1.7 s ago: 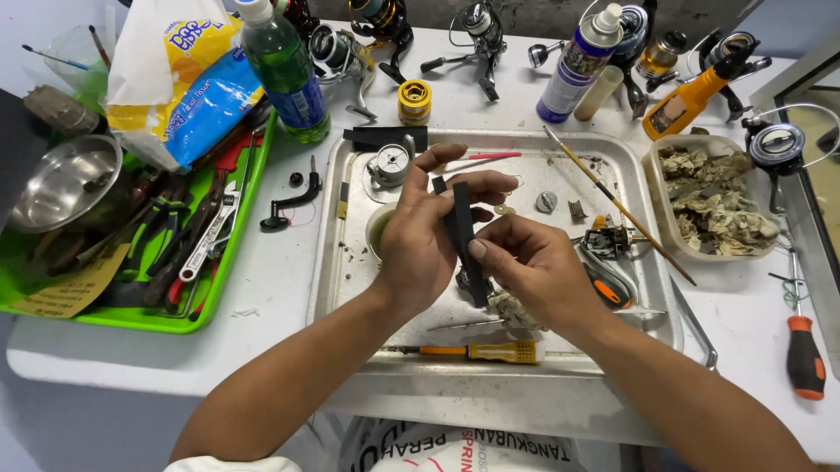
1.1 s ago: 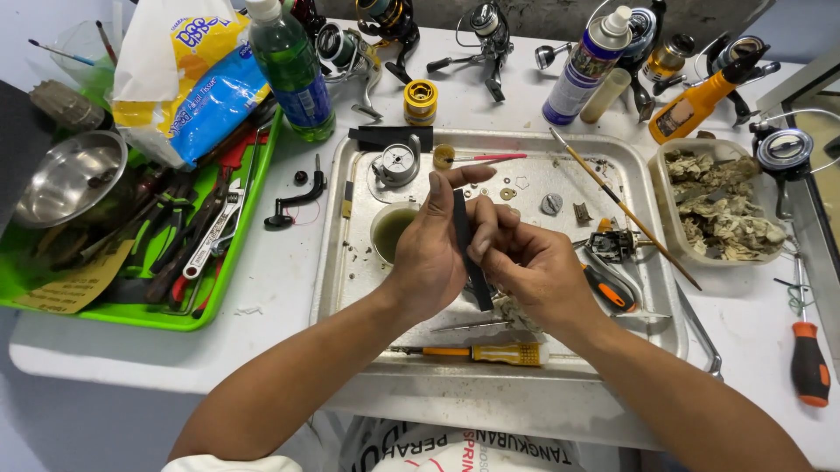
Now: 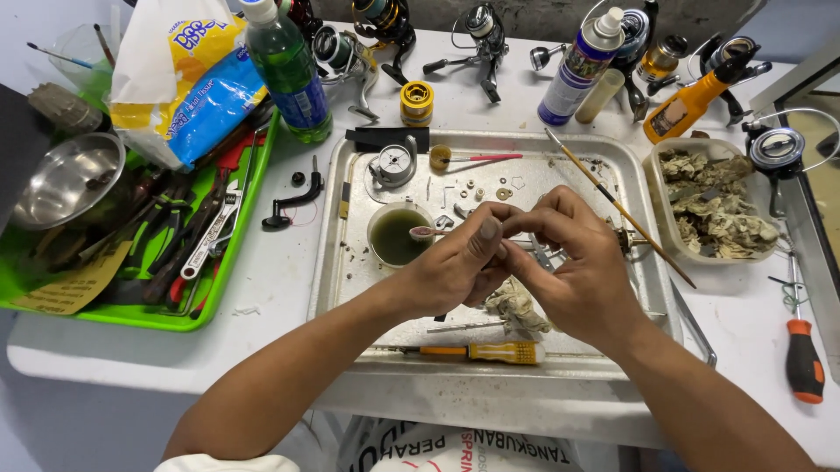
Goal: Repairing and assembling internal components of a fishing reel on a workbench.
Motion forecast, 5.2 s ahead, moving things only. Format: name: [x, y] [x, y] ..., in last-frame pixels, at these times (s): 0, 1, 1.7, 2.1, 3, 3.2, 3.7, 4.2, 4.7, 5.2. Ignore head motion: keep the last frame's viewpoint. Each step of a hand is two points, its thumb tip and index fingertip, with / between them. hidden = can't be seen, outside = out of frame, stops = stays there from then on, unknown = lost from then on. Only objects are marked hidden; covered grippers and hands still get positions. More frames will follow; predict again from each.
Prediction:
long black sandpaper strip: [444, 309] [501, 263] [493, 288] [490, 284] [495, 282] [493, 280] [493, 269] [487, 264] [481, 256] [485, 263]
yellow-handled scissors: [555, 292] [555, 292] [555, 292] [555, 292] [555, 292] [555, 292] [553, 286] [576, 270] [572, 269] [561, 270]
left hand: [491, 216]/[536, 226] [497, 266]/[508, 232] [501, 268]/[531, 252] [503, 273]/[531, 259] [507, 270]/[528, 253] [504, 266]/[530, 251] [496, 256]/[531, 232] [491, 252]/[526, 223] [483, 243]/[517, 216] [487, 251]/[524, 226]
right hand: [501, 244]/[504, 232] [539, 223]/[542, 217] [527, 229]/[528, 227] [527, 232]/[526, 232] [525, 237]/[530, 237] [527, 234]/[528, 235] [573, 316]/[592, 313] [591, 309]/[607, 310] [600, 293]/[596, 287] [592, 297]/[605, 283]

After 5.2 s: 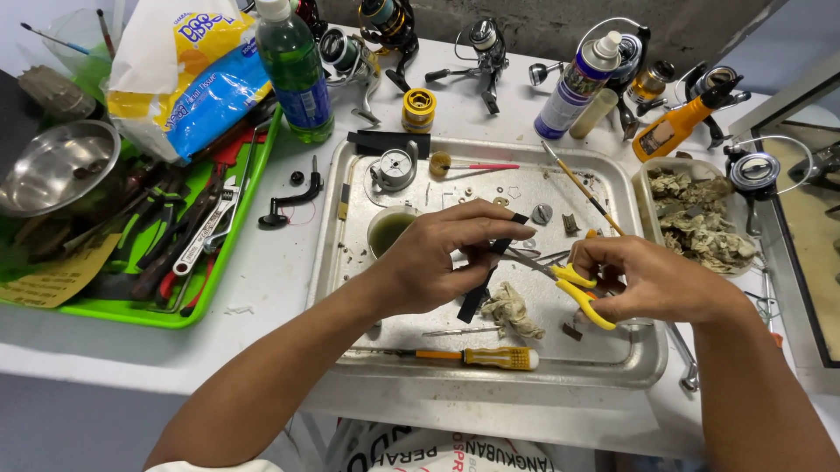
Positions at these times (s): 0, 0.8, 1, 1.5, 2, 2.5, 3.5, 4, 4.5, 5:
long black sandpaper strip: [490, 267] [490, 273] [489, 271] [487, 258] [492, 262] [508, 263] [502, 259] [502, 261] [496, 261] [493, 264]
yellow-handled scissors: [562, 277] [559, 276] [559, 275] [579, 255] [548, 243] [584, 226] [562, 235] [554, 240] [543, 244] [540, 251]
left hand: [491, 256]/[529, 233] [495, 261]/[531, 237] [492, 260]/[529, 234] [488, 245]/[522, 212] [497, 251]/[527, 214] [509, 263]/[523, 211] [499, 246]/[495, 214] [499, 246]/[498, 220] [499, 243]/[493, 214] [496, 244]/[491, 216]
right hand: [586, 305]/[599, 292] [581, 299]/[609, 291] [584, 300]/[605, 297] [575, 292]/[578, 264] [536, 284]/[512, 249] [562, 265]/[536, 224] [529, 272]/[523, 225] [523, 274]/[518, 226] [518, 276]/[514, 226] [529, 278]/[511, 231]

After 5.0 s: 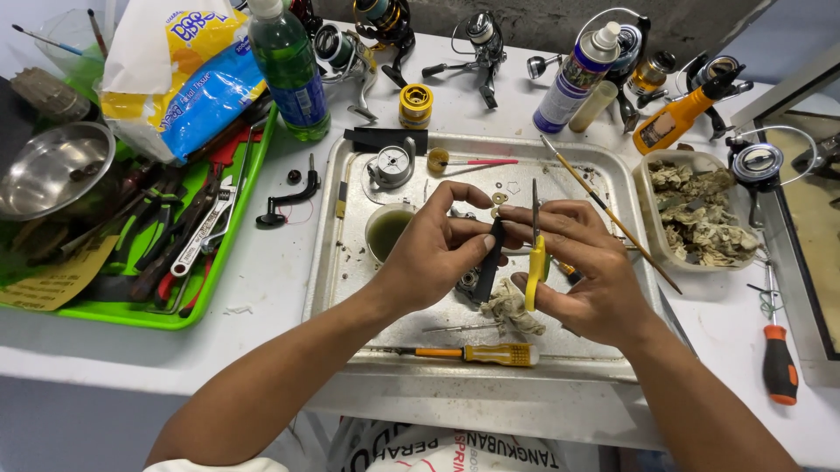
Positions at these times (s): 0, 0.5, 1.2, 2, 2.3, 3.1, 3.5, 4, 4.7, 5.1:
long black sandpaper strip: [490, 261] [485, 266] [507, 261] [502, 271] [501, 263] [499, 254] [494, 242] [497, 248] stops
yellow-handled scissors: [537, 246] [540, 243] [587, 225] [579, 232] [582, 224] [575, 226] [578, 273] [566, 278] stops
left hand: [493, 241]/[488, 212] [493, 243]/[489, 211] [500, 264]/[493, 249] [502, 257]/[520, 257] [499, 258]/[505, 239] [492, 256]/[524, 234] [484, 244]/[518, 221] [489, 250]/[522, 229] [490, 255]/[525, 232] [490, 257]/[525, 235]
right hand: [526, 274]/[507, 227] [517, 280]/[502, 233] [564, 265]/[541, 225] [554, 278]/[532, 237] [556, 266]/[536, 230] [553, 266]/[533, 214] [598, 303]/[571, 272] [587, 306]/[552, 277] [583, 308]/[550, 284] [580, 307]/[548, 281]

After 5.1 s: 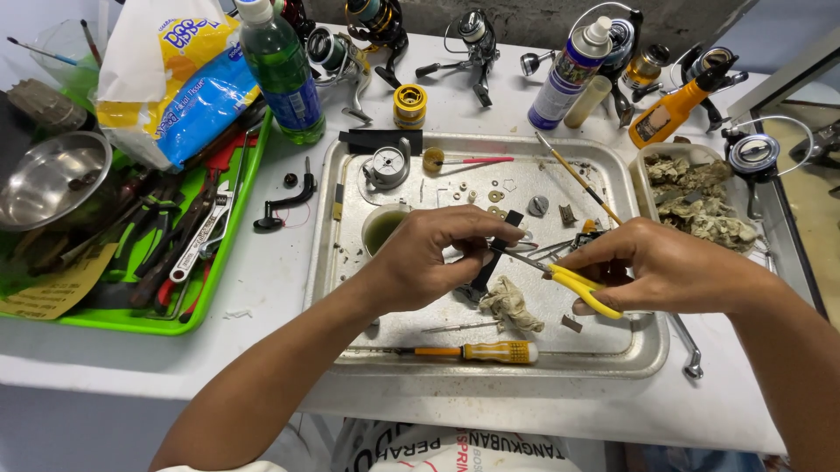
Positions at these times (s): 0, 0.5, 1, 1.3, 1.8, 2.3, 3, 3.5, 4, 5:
long black sandpaper strip: [495, 252] [495, 255] [496, 254] [496, 255] [491, 248] [486, 237] [480, 214] [484, 238] [406, 134] [386, 142]
yellow-handled scissors: [559, 273] [559, 273] [558, 274] [557, 273] [562, 272] [549, 302] [555, 309] stops
small black sandpaper piece: hidden hidden hidden hidden hidden hidden hidden hidden [525, 166] [578, 160]
left hand: [485, 255]/[519, 232] [485, 258]/[520, 238] [485, 259]/[521, 237] [485, 257]/[521, 237] [481, 252]/[517, 228] [478, 242]/[511, 216] [472, 221]/[495, 191] [483, 229]/[506, 216] [386, 115]/[404, 102] [511, 144]/[531, 146]
right hand: [577, 303]/[545, 277] [578, 305]/[544, 279] [579, 305]/[548, 277] [576, 303]/[546, 278] [584, 301]/[557, 287] [590, 310]/[588, 324] [479, 249]/[481, 246] [499, 202]/[499, 197] [533, 156]/[538, 157] [591, 158]/[594, 156]

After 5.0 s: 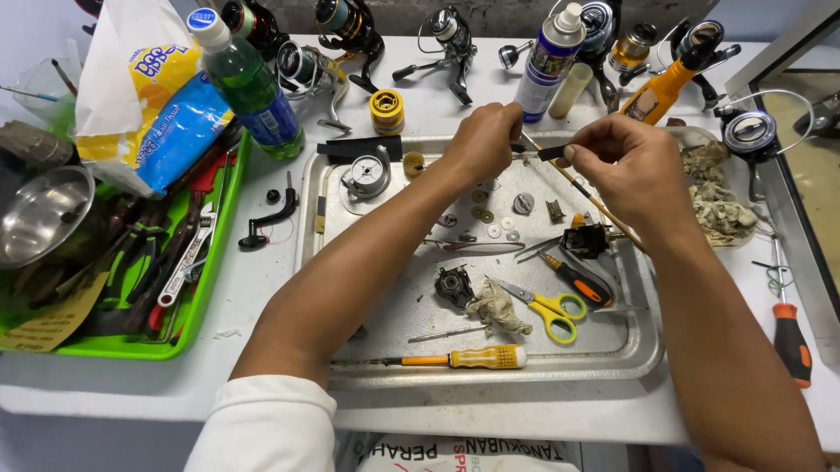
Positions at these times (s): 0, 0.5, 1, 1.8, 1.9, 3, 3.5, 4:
small black sandpaper piece: [553, 153] [546, 157] [538, 155] [560, 141] [561, 142] [560, 139] [512, 207] [478, 249]
left hand: [493, 140]/[512, 140] [533, 124]/[530, 119] [526, 164]/[533, 148] [495, 142]/[510, 140] [497, 138]/[512, 142] [506, 129]/[514, 120] [503, 212]/[494, 216] [458, 254]/[464, 249]
right hand: [566, 151]/[568, 148] [562, 152]/[561, 146] [549, 148]/[548, 147] [570, 138]/[575, 134] [571, 138]/[578, 137] [574, 140]/[575, 136] [520, 204]/[518, 205] [493, 246]/[485, 248]

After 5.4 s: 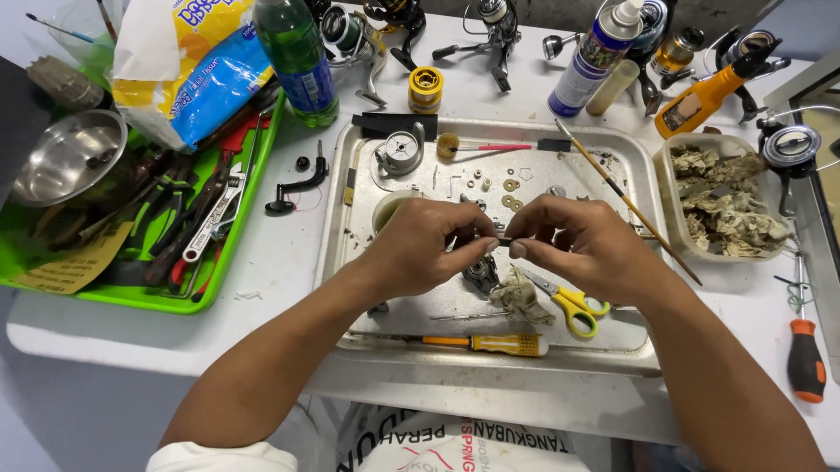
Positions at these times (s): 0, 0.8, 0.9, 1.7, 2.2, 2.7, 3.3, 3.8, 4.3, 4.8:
small black sandpaper piece: [505, 243] [534, 228] [541, 223] [545, 223] [514, 237] [532, 215] [534, 208] [531, 211] stops
thin metal reel shaft: [470, 316] [474, 319] [474, 322] [507, 234] [504, 249] stops
left hand: [492, 242]/[493, 236] [460, 315]/[453, 317] [459, 322]/[449, 317] [489, 261]/[487, 252] [496, 258]/[508, 240] [501, 263]/[513, 243] [505, 268]/[515, 249] stops
right hand: [515, 250]/[507, 239] [543, 226]/[544, 218] [549, 219]/[550, 211] [555, 232]/[566, 223] [520, 245]/[523, 235] [534, 223]/[528, 229] [534, 220]/[533, 224] [525, 227]/[524, 224] [517, 229]/[516, 223] [515, 232]/[513, 225]

